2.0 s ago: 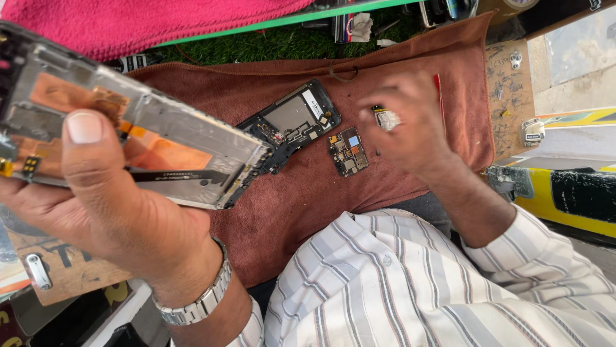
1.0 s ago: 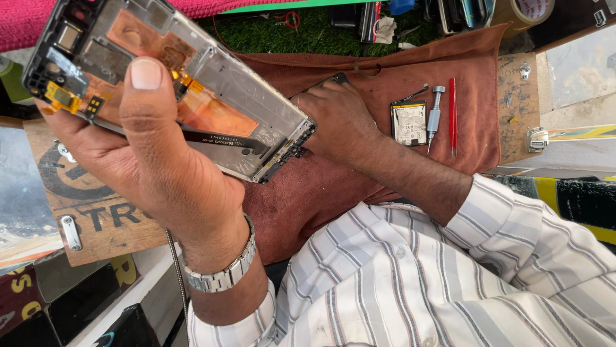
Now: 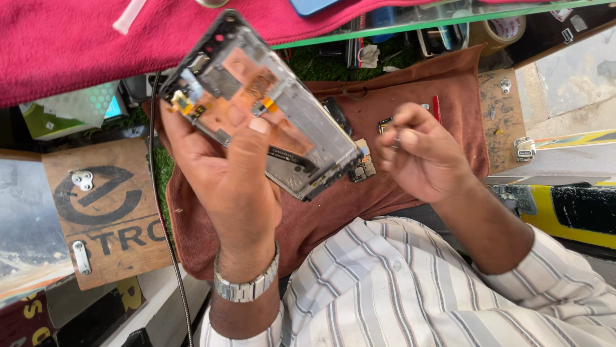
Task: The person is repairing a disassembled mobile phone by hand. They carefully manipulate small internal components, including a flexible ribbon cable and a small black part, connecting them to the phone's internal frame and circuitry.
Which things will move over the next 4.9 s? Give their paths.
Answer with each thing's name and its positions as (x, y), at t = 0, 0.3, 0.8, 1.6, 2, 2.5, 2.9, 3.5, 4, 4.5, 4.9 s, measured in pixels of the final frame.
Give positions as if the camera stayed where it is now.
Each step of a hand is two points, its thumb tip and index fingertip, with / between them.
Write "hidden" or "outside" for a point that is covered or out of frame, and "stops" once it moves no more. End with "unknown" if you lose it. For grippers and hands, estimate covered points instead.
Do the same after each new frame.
phone display frame with copper foil: (262, 108) (327, 106) (362, 81) (365, 88) (366, 90) (364, 86) (358, 85) (352, 80) (366, 80) (373, 84) (368, 84)
small charging circuit board with antenna wire: (393, 144) (404, 170) (421, 155) (419, 157) (418, 163) (434, 153) (438, 154) (426, 147) (432, 145) (436, 147) (444, 146)
left hand: (254, 118)/(206, 77) (337, 136)/(294, 81) (381, 163)/(328, 69) (382, 157)/(334, 64) (374, 161)/(338, 69) (383, 159)/(336, 69) (384, 155)/(328, 66) (377, 152)/(317, 73) (396, 168)/(334, 74) (405, 166)/(340, 77) (409, 168)/(336, 69)
right hand: (406, 136)/(400, 120) (421, 170)/(419, 157) (422, 165)/(430, 149) (415, 166)/(419, 157) (419, 171)/(419, 163) (417, 165)/(421, 146) (417, 175)/(430, 145) (411, 159)/(428, 139) (428, 147)/(445, 135) (425, 151)/(436, 144) (428, 159)/(436, 142)

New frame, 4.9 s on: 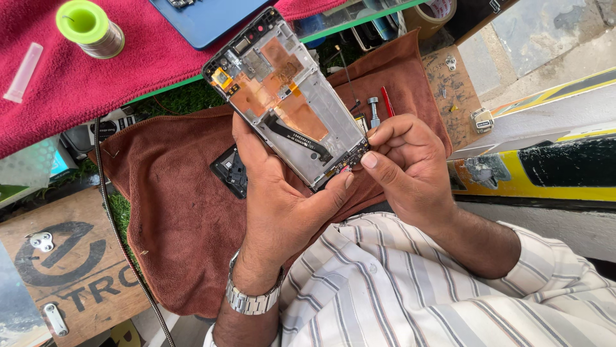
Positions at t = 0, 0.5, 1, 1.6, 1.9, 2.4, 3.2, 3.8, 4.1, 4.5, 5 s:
phone display frame with copper foil: (286, 102) (285, 105) (284, 104) (288, 105) (287, 104) (299, 101) (306, 102) (306, 102) (307, 102) (297, 99) (301, 100)
left hand: (347, 176)/(253, 92) (344, 181)/(245, 95) (344, 182)/(246, 97) (343, 183)/(255, 98) (339, 179)/(255, 93) (347, 179)/(291, 104) (348, 179)/(291, 107) (349, 177)/(291, 103) (350, 176)/(287, 102) stops
right hand: (371, 158)/(376, 140) (369, 164)/(375, 153) (367, 168)/(374, 155) (369, 169)/(372, 158) (373, 167)/(374, 155) (365, 162)/(366, 131) (375, 147)/(373, 138) (380, 148)/(375, 142) (382, 148)/(375, 135) (372, 157)/(358, 141) (369, 158)/(356, 140)

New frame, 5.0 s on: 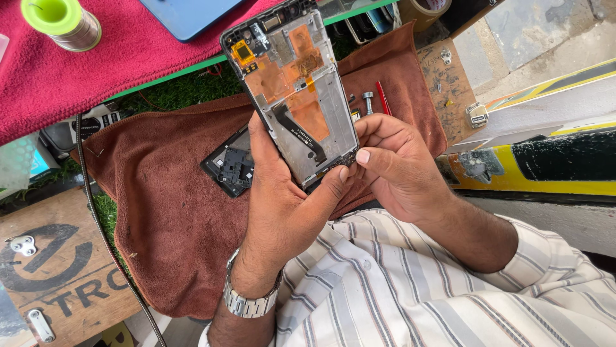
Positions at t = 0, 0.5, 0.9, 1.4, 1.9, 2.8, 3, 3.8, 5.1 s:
phone display frame with copper foil: (293, 94) (312, 97) (311, 95) (311, 95) (295, 97) (299, 98) (305, 103) (107, 163) (45, 178)
small charging circuit board with antenna wire: (341, 162) (339, 159) (340, 158) (340, 158) (337, 158) (340, 158) (344, 161) (229, 189) (155, 196)
left hand: (342, 169)/(276, 98) (341, 167)/(289, 102) (339, 165)/(286, 101) (341, 164)/(286, 102) (340, 163)/(283, 105) (344, 162)/(291, 107) (347, 165)/(298, 110) (220, 205)/(20, 195) (91, 211)/outside
right hand: (364, 153)/(351, 134) (362, 146)/(352, 133) (363, 147)/(353, 131) (362, 146)/(352, 131) (359, 144)/(349, 130) (364, 142)/(355, 136) (363, 146)/(356, 139) (357, 154)/(353, 125) (294, 143)/(299, 133)

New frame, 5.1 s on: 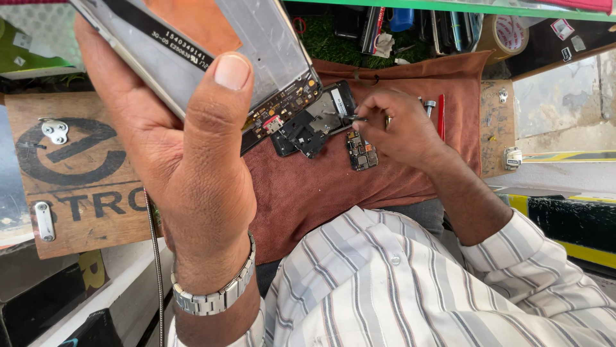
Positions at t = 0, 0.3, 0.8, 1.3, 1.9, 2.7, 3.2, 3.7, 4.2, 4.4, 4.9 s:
phone display frame with copper foil: (197, 39) (228, 17) (255, 2) (283, 26) (376, 92) (391, 121) (386, 133) (389, 127) (388, 125) stops
small charging circuit board with antenna wire: (284, 108) (304, 108) (331, 119) (336, 139) (396, 179) (396, 193) (396, 198) (409, 192) (408, 190) (406, 188) (402, 189)
small black flex ribbon cable: (346, 117) (361, 103) hidden hidden (408, 130) (457, 113) (423, 135) (420, 130) (418, 129) stops
left hand: (233, 92)/(124, 23) (259, 85)/(172, 15) (303, 82)/(241, 12) (311, 92)/(276, 33) (400, 125)/(379, 43) (405, 130)/(344, 35) (395, 133)/(371, 55) (401, 132)/(367, 60) (400, 129)/(369, 63) (399, 130)/(366, 64) (398, 122)/(364, 63)
right hand: (356, 126)/(365, 119) (372, 116)/(378, 110) (350, 120)/(356, 116) (330, 121)/(329, 97) (409, 132)/(403, 138) (465, 119)/(475, 108) (430, 147)/(438, 135) (420, 143)/(435, 138) (416, 138)/(432, 135) stops

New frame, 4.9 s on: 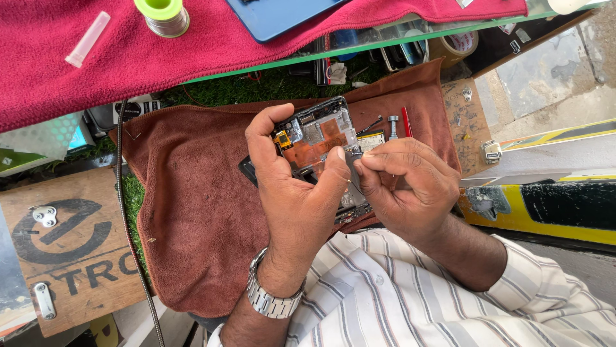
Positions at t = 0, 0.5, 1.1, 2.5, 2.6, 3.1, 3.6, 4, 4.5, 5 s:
phone display frame with copper foil: (323, 157) (325, 160) (326, 160) (339, 170) (340, 172) (340, 171) (345, 170) (344, 174) (346, 171) (346, 166)
small charging circuit board with antenna wire: (353, 213) (354, 214) (358, 216) (371, 230) (371, 235) (373, 231) (377, 230) stops
small black flex ribbon cable: (356, 153) (357, 154) (361, 154) (369, 169) (370, 171) (369, 171) (371, 171) (372, 181) (374, 174) (371, 168)
left hand: (337, 153)/(292, 109) (345, 155)/(294, 111) (344, 153)/(291, 112) (360, 177)/(306, 120) (360, 180)/(307, 120) (361, 178)/(307, 117) (375, 182)/(310, 115) (375, 186)/(308, 121) (374, 184)/(312, 115) (370, 176)/(309, 112)
right hand: (359, 163)/(369, 158) (360, 163)/(369, 158) (377, 161)/(377, 148) (386, 176)/(382, 164) (388, 177)/(381, 168) (390, 176)/(381, 167) (388, 176)/(382, 165) (390, 193)/(387, 180) (389, 181)/(384, 169) (387, 175)/(383, 165)

